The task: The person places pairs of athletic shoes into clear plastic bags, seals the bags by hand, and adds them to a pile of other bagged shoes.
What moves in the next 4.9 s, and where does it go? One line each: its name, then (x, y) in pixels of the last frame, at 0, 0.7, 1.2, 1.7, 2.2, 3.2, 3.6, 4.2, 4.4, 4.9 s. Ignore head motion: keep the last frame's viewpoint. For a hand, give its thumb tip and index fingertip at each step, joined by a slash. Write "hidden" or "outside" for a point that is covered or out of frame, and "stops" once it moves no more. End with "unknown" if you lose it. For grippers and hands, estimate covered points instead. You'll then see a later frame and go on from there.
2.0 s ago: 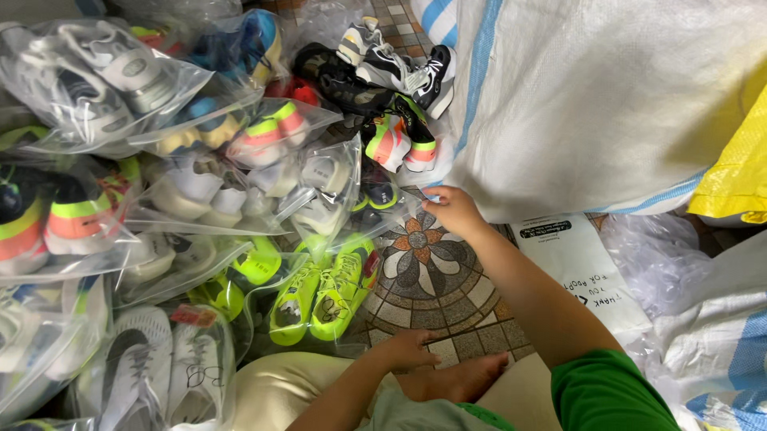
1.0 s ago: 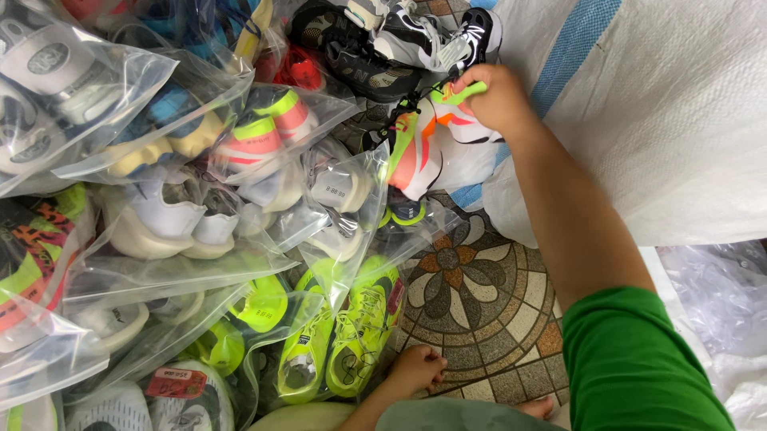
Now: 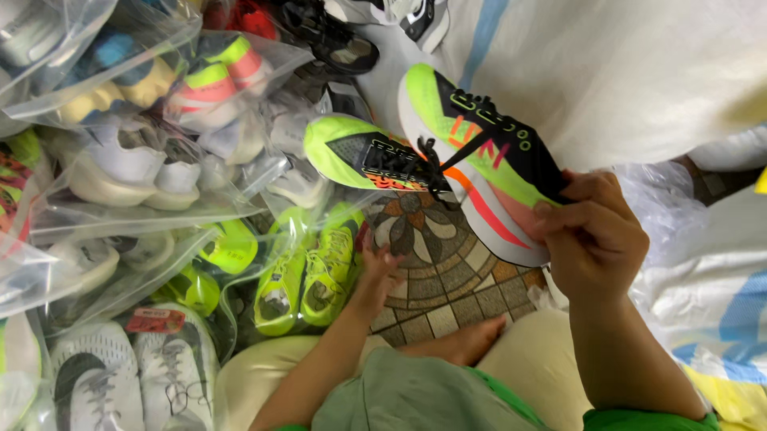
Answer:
pair of black, neon green and coral running shoes: (437, 165) (615, 282) (609, 273) (591, 260) (591, 271) stops
clear zip bag: hidden hidden hidden hidden hidden hidden hidden hidden (440, 118) (448, 150)
left hand: (384, 250)/(368, 231) (503, 226)/(495, 238) (549, 247)/(520, 244) (422, 312)/(411, 286) (418, 260)/(416, 257) (414, 272)/(420, 273) (418, 268)/(424, 268) stops
right hand: (542, 203)/(539, 229) (703, 355)/(685, 373) (651, 304)/(639, 303) (587, 310)/(616, 295) (454, 181)/(452, 167) (429, 99)/(431, 100) (427, 98)/(435, 104) (449, 81)/(451, 81) (457, 96)/(455, 101) (445, 145)/(450, 142)

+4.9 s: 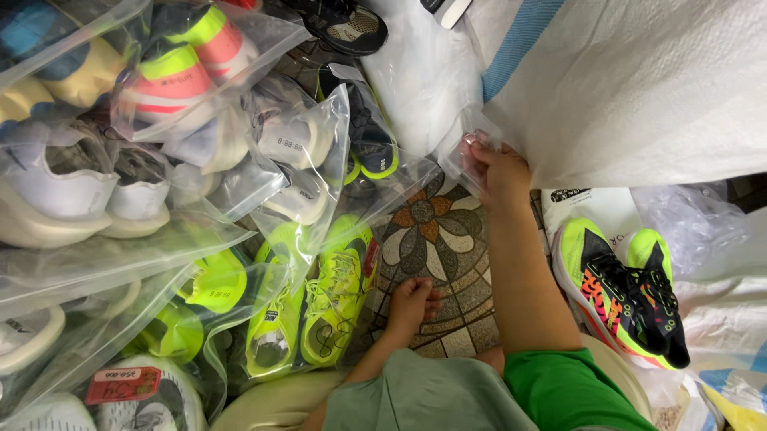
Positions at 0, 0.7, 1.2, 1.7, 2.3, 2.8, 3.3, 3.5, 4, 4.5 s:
clear zip bag: (473, 153) (497, 308) (562, 325) (448, 286) (485, 312) outside (464, 274) (454, 280) (451, 265) (451, 265)
left hand: (432, 282)/(437, 282) (369, 260)/(428, 244) (418, 318)/(407, 239) (409, 326)/(364, 297) (395, 335)/(413, 321) (386, 363)/(387, 370) (440, 294)/(384, 247) (442, 339)/(421, 276) stops
right hand: (471, 147)/(476, 143) (604, 352)/(602, 349) (641, 336)/(642, 315) (492, 324)/(501, 292) (572, 322)/(545, 301) outside/(738, 353) (486, 211)/(514, 190) (464, 227)/(481, 204) (450, 100)/(458, 110) (487, 22)/(486, 44)

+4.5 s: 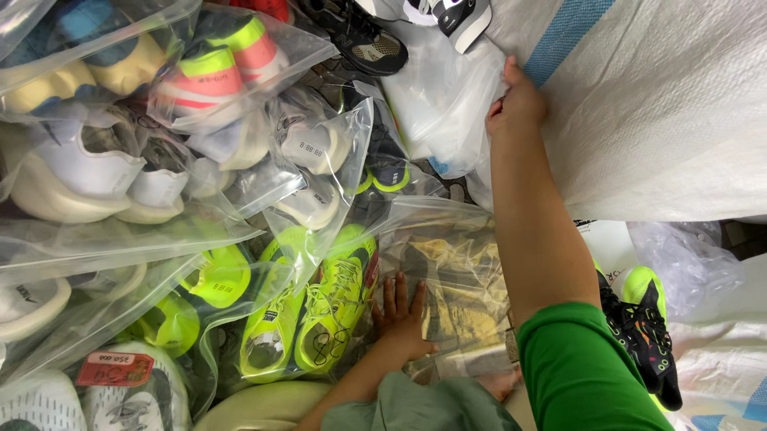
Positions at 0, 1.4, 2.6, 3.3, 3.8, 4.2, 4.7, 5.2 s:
clear zip bag: (467, 108) outside (487, 268) stops
clear zip bag: hidden outside (528, 347) (466, 313) (473, 328) (516, 400) (493, 389) (537, 415)
left hand: (438, 355)/(422, 287) outside (418, 331)/(426, 328) (401, 300)/(402, 310) (405, 367)/(396, 371) (413, 367)/(414, 327) (441, 351)/(439, 317) outside
right hand: (508, 56)/(505, 75) outside/(670, 381) (606, 285)/(604, 296) (519, 294)/(518, 272) (519, 320)/(529, 287) outside outside (472, 421)/(457, 403)

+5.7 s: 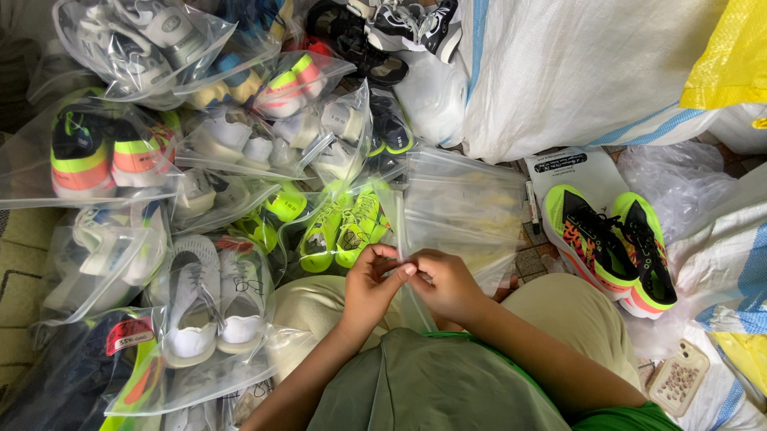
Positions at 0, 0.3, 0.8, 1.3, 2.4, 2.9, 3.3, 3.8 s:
pair of black, neon green and coral running shoes: (611, 249) (611, 249) (611, 249) (611, 249) (611, 249) (611, 249) (611, 249) (618, 234)
clear zip bag: (405, 257) (400, 240) (395, 234) (399, 208) (455, 176) (451, 176) (442, 200) (487, 239)
left hand: (412, 272)/(396, 261) (410, 265)/(399, 266) (400, 262)/(408, 265) (414, 251)/(413, 248) (412, 225)/(414, 220) (440, 240)/(444, 239) (394, 238)/(420, 204) (435, 266)/(454, 259)
right hand: (403, 271)/(403, 277) (412, 269)/(414, 277) (407, 273)/(408, 272) (424, 247)/(420, 244) (452, 280)/(476, 251) (454, 230)/(476, 194) (447, 267)/(455, 225) (595, 263)/(598, 254)

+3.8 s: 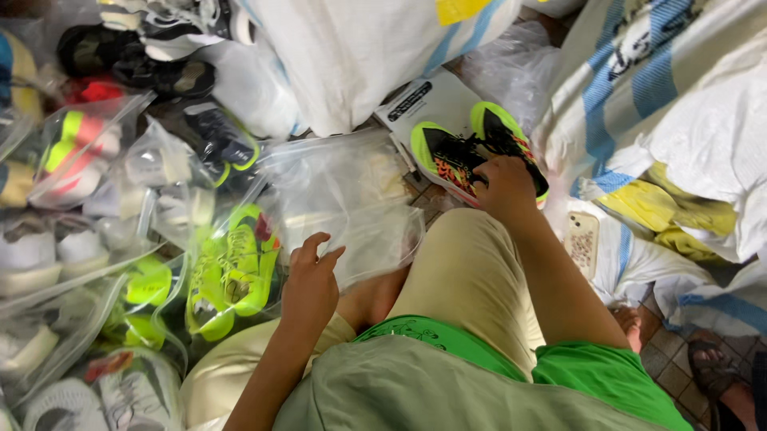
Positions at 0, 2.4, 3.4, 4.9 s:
pair of black, neon green and coral running shoes: (479, 153) (434, 271) (272, 279) (196, 249)
clear zip bag: (354, 227) (307, 250) (224, 200) (251, 193)
left hand: (326, 273)/(341, 256) (307, 257)/(277, 208) (330, 287)/(306, 252) (256, 261)/(299, 207)
right hand: (473, 189)/(474, 178) (565, 251)/(569, 236) (366, 308)/(402, 291) (345, 255)/(363, 241)

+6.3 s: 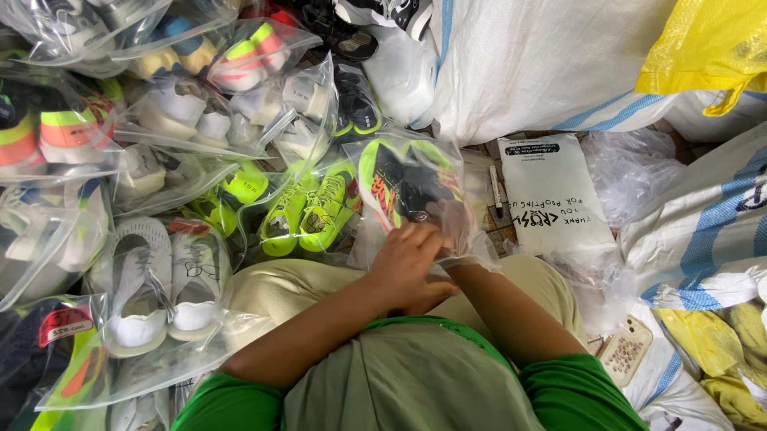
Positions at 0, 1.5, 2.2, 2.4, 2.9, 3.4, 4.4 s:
pair of black, neon green and coral running shoes: (410, 186) (428, 169) (432, 249) (427, 253) (403, 241) (426, 251) (419, 235)
clear zip bag: (413, 198) (436, 182) (433, 243) (424, 251) (394, 241) (429, 256) (417, 230)
left hand: (451, 283)/(444, 253) (360, 208)/(365, 201) (327, 253)/(333, 239) (314, 255)/(320, 245) (310, 233)/(304, 218) (429, 302)/(431, 256) (384, 246)/(382, 246)
right hand: (422, 205)/(432, 211) (509, 198)/(506, 198) (519, 263)/(524, 223) (526, 256)/(530, 246) (478, 254)/(482, 245) (475, 252)/(477, 241) (486, 222)/(488, 209)

